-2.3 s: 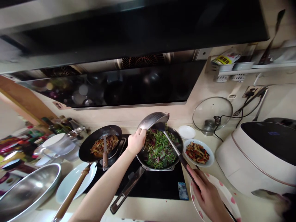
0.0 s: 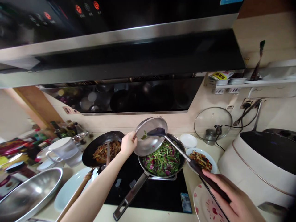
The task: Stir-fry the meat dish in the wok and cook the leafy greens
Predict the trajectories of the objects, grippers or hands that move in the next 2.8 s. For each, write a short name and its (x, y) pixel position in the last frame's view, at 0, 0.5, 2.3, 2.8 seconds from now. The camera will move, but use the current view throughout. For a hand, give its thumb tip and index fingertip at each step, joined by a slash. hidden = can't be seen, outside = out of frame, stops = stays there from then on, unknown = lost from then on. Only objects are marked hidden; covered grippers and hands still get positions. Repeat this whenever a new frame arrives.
small steel colander bowl: (150, 136) (151, 128) (154, 131) (152, 128)
black spatula with steel shaft: (189, 160) (187, 168) hidden hidden
left hand: (135, 138)/(134, 140) (137, 132)/(138, 134) (137, 138)/(134, 143) (137, 139)/(134, 144)
right hand: (212, 189)/(203, 171) (216, 197)/(200, 182) unknown

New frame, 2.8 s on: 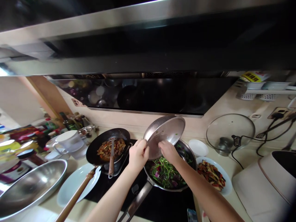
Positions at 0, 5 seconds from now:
small steel colander bowl: (164, 135) outside
left hand: (145, 146)/(142, 153) outside
right hand: (164, 148)/(160, 150) outside

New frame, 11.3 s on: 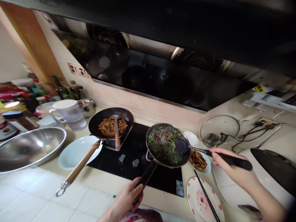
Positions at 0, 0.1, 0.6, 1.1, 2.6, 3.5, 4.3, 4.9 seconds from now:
black spatula with steel shaft: (207, 152) (199, 149) (200, 137) hidden (181, 175) (183, 175) (179, 176) (190, 147)
left hand: (145, 181)/(144, 179) (145, 182)/(144, 179) (145, 181)/(144, 179) (146, 181)/(145, 180) (146, 182)/(145, 181) (146, 182)/(145, 181) (154, 190)/(153, 188) (156, 194)/(155, 195)
right hand: (207, 151)/(205, 149) (207, 148)/(205, 149) (204, 135)/(202, 136) unknown

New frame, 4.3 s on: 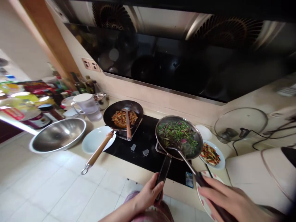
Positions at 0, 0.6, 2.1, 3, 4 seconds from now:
black spatula with steel shaft: (193, 171) (205, 142) (205, 151) (216, 129) (194, 161)
left hand: (165, 180)/(163, 177) (166, 183)/(166, 184) stops
right hand: (212, 195)/(201, 190) (208, 141)/(205, 140) (212, 163)/(203, 161) (223, 126)/(221, 126) (212, 186)/(199, 182)

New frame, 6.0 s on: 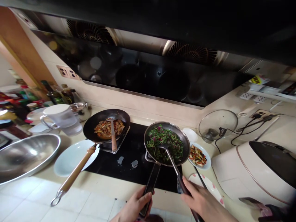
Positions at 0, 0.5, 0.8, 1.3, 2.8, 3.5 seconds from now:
black spatula with steel shaft: (177, 171) (185, 158) (187, 153) hidden (187, 169) (202, 164)
right hand: (189, 192)/(181, 194) (190, 174)/(183, 170) (190, 162)/(188, 159) unknown

